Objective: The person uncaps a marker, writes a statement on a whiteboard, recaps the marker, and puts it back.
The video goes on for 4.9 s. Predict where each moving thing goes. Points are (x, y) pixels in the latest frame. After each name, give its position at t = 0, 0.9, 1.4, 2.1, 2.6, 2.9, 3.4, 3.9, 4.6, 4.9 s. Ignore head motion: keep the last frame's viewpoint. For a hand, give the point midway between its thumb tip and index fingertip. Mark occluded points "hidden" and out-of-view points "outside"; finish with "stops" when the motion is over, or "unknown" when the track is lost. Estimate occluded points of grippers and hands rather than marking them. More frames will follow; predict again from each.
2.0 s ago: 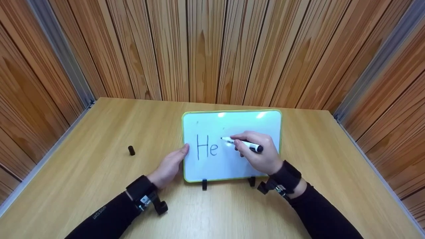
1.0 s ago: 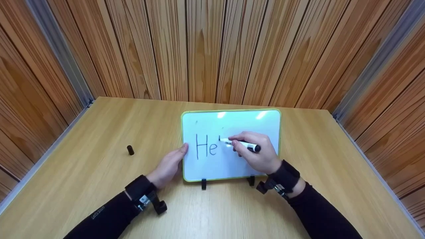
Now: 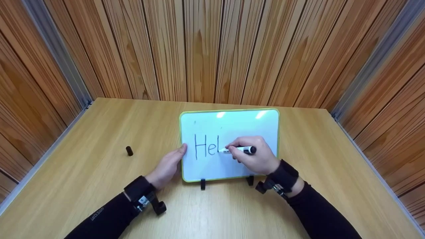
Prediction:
white marker with black end: (238, 150) (239, 151) (244, 141) (243, 140) (242, 146) (241, 147) (240, 150) (241, 150) (248, 145) (249, 145)
right hand: (231, 150) (232, 150) (237, 140) (236, 139) (235, 145) (234, 147) (234, 149) (235, 150) (242, 144) (243, 144)

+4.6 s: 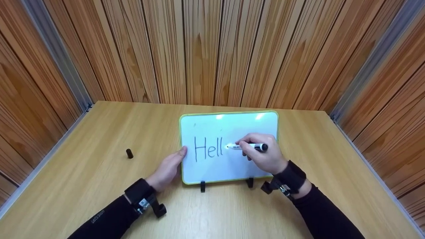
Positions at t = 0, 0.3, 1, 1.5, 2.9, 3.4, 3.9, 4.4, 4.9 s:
white marker with black end: (248, 147) (249, 147) (251, 145) (248, 147) (246, 152) (249, 148) (246, 148) (251, 146) (256, 147)
right hand: (242, 146) (243, 146) (244, 144) (242, 146) (241, 151) (243, 147) (240, 147) (246, 145) (251, 145)

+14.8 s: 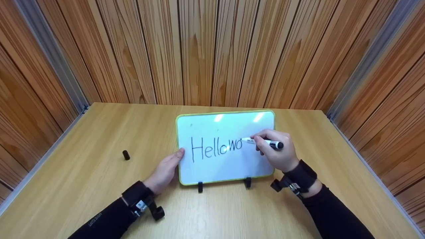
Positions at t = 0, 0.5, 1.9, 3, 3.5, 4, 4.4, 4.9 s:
right hand: (257, 140) (259, 140) (259, 142) (259, 142) (261, 141) (263, 140) stops

